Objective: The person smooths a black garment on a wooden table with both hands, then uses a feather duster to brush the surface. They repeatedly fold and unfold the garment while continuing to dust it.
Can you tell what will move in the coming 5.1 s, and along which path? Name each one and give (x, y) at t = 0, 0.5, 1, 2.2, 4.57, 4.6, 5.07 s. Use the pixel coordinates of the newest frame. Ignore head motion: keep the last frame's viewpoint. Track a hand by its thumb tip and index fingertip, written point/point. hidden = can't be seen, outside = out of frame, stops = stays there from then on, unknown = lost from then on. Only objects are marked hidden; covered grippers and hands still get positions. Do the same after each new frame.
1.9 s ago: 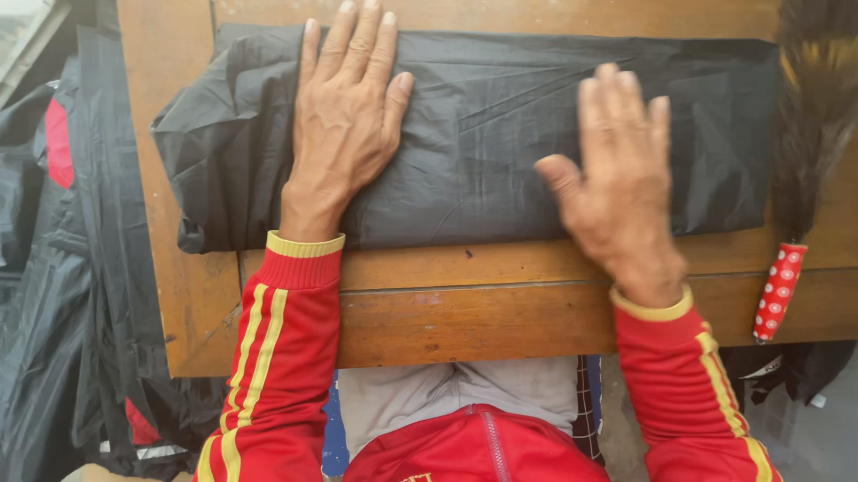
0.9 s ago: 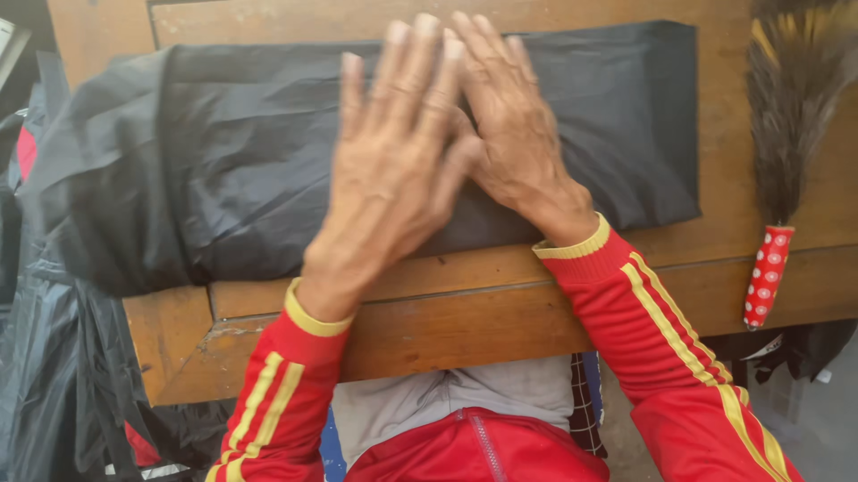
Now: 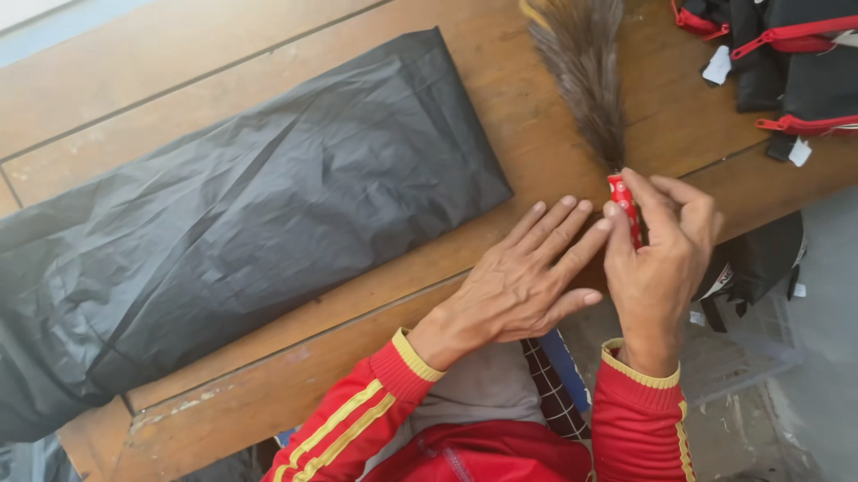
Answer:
folded black garment: (235, 228) (206, 231) (169, 255) (165, 248) hidden hidden hidden
feather duster with red handle: (597, 100) (519, 130) (404, 120) (317, 168) (223, 289) (229, 286) (190, 308)
left hand: (599, 300)/(607, 224) (337, 188)/(322, 128) (273, 153)/(249, 112) (233, 139)/(216, 137) unknown
right hand: (614, 202)/(626, 171) (543, 261)/(549, 214) (459, 220)/(442, 176) (404, 273)/(389, 227) (293, 411)/(291, 346) (297, 409)/(295, 344) (296, 431)/(287, 375)

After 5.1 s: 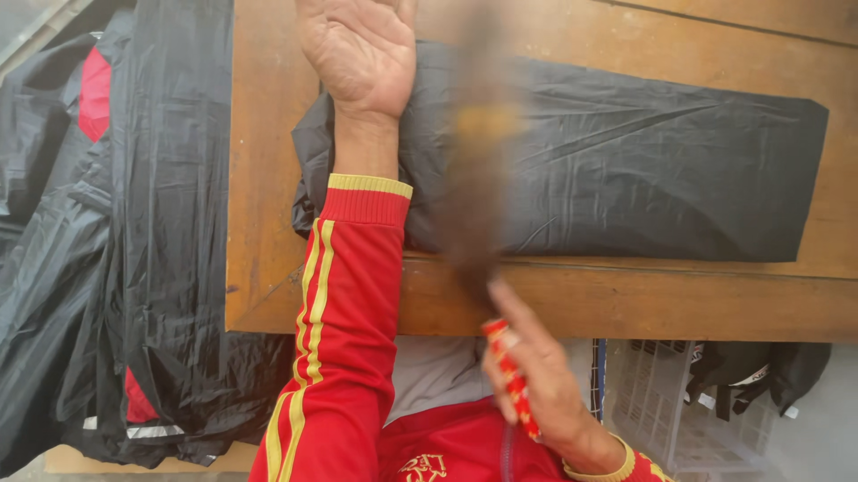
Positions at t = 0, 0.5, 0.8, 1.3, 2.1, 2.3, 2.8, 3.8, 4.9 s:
folded black garment: hidden (558, 156) (570, 160) (584, 156) (571, 159) (567, 164) (571, 163) (568, 152) (559, 143)
feather duster with red handle: (476, 181) (677, 154) (548, 178) (576, 165) (729, 138) (811, 133) (816, 115) (826, 136) (826, 136)
right hand: (508, 337)/(499, 284) (662, 283)/(680, 236) (612, 307)/(619, 269) (654, 298)/(656, 268) (744, 249)/(749, 219) (808, 244)/(821, 215) (795, 199)/(829, 173) (574, 150)/(578, 97) (558, 137)/(581, 69)

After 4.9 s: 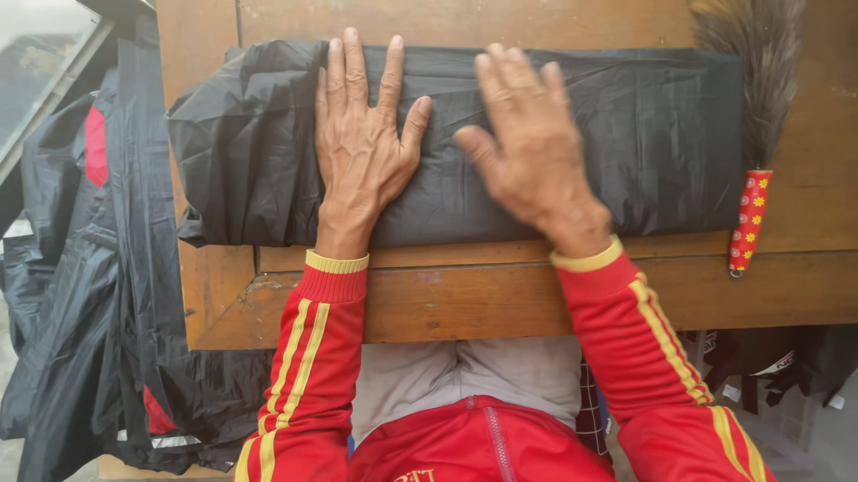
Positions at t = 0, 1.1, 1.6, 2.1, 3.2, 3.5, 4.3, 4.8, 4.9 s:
folded black garment: (456, 145) (449, 128) (445, 132) (445, 123) (441, 106) (420, 106) (431, 151) (391, 82) (420, 107)
left hand: (426, 101)/(394, 40) (418, 98)/(388, 37) (417, 99)/(380, 40) (415, 99)/(376, 40) (419, 90)/(384, 20) (410, 98)/(367, 3) (344, 142)/(316, 64) (286, 110)/(295, 143) (306, 152)/(313, 184)
right hand: (454, 139)/(472, 67) (610, 62)/(620, 9) (630, 55)/(643, 6) (405, 226)/(429, 131) (601, 62)/outside (589, 87)/(590, 17) (590, 114)/(619, 74) (669, 138)/(644, 144) (650, 157)/(618, 166)

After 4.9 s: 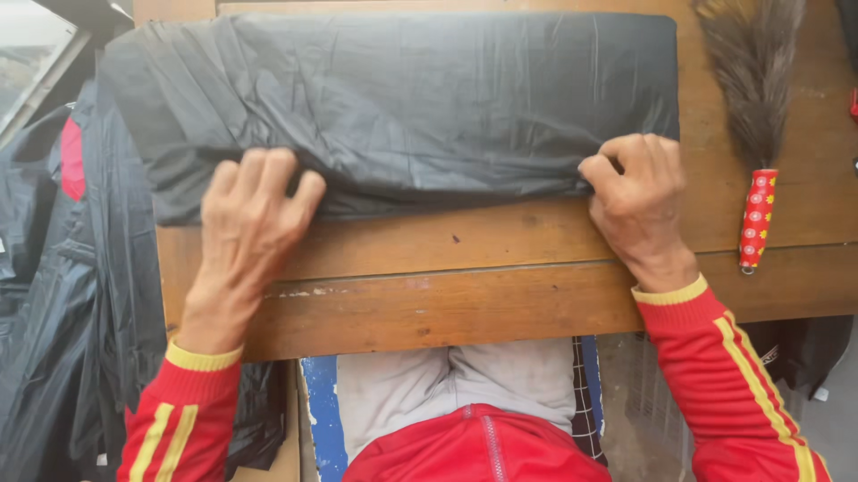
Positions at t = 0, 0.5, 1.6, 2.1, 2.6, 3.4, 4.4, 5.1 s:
folded black garment: (399, 114) (398, 131) (407, 127) (413, 121) (355, 143) (341, 143) (318, 151) (306, 155)
left hand: (285, 161)/(294, 192) (426, 174)/(413, 162) (472, 89)/(457, 26) (472, 84)/(457, 20) (514, 103)/(509, 47) (530, 119)/(506, 47) (527, 110)/(495, 38) (508, 106)/(499, 44)
right hand: (628, 159)/(597, 168) (542, 117)/(547, 110) (467, 120)/(508, 39) (567, 87)/(603, 31) (519, 113)/(534, 53) (526, 79)/(575, 22) unknown

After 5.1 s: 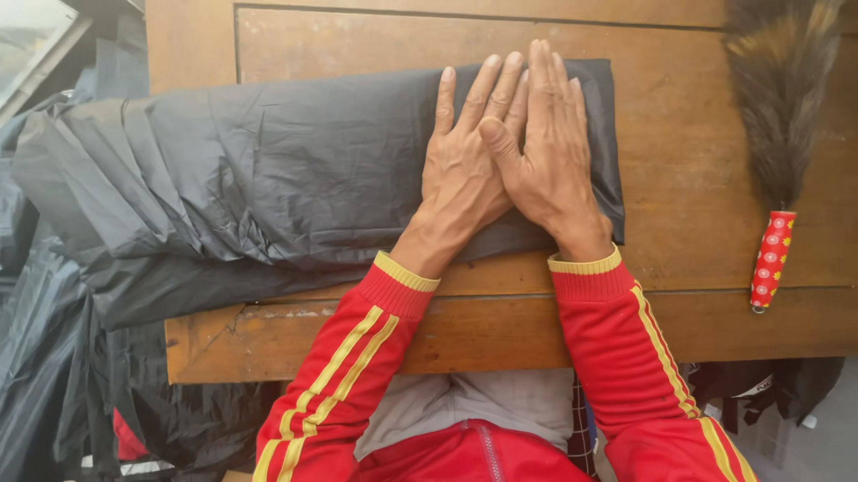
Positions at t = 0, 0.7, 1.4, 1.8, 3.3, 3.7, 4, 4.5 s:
folded black garment: (328, 177) (331, 177) (393, 164) (400, 161) (397, 162) (405, 163) (408, 162) (450, 151)
left hand: (537, 134)/(532, 70) (536, 135)/(536, 71) (541, 149)/(521, 70) (515, 142)/(517, 72) (565, 178)/(526, 70) (546, 153)/(529, 68) (553, 160)/(525, 67) (550, 183)/(483, 59)
right hand: (489, 122)/(538, 50) (513, 126)/(547, 41) (555, 102)/(601, 36) (508, 134)/(553, 54) (616, 174)/(700, 99) (484, 117)/(506, 37) (490, 113)/(511, 37) (539, 104)/(569, 35)

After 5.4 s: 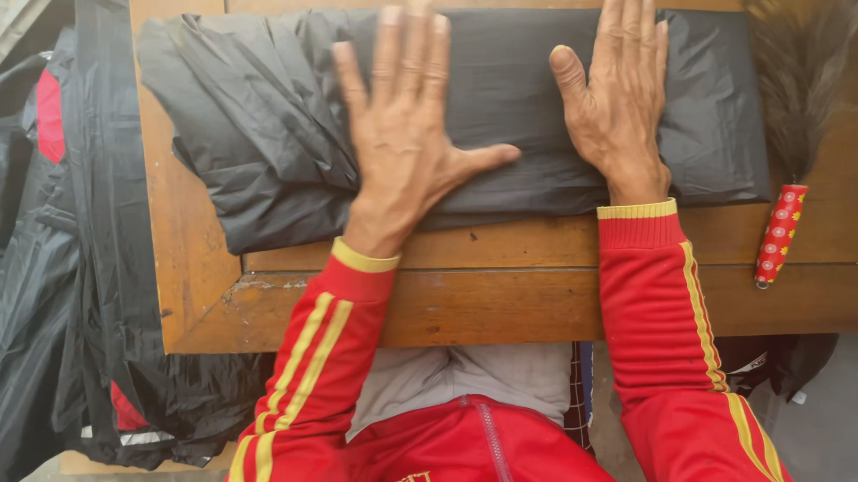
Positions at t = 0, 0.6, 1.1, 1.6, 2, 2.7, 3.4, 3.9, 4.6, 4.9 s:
folded black garment: (459, 118) (465, 120) (462, 126) (456, 134) (459, 129) (458, 123) (449, 128) (469, 126) (476, 132) (468, 133)
left hand: (523, 154)/(438, 19) (499, 152)/(382, 25) (465, 204)/(373, 55) (422, 163)/(361, 69) (457, 224)/(361, 65) (444, 225)/(352, 66) (560, 211)/(533, 75) (571, 218)/(542, 60) (418, 131)/(322, 41) (399, 140)/(314, 50)
right hand: (556, 56)/outside (494, 58)/outside (403, 81)/(437, 7) (374, 177)/(411, 78) (511, 132)/(586, 59) (536, 88)/(599, 16) (571, 127)/(604, 44) (574, 96)/(618, 18) (363, 103)/(376, 21) (340, 115)/(351, 39)

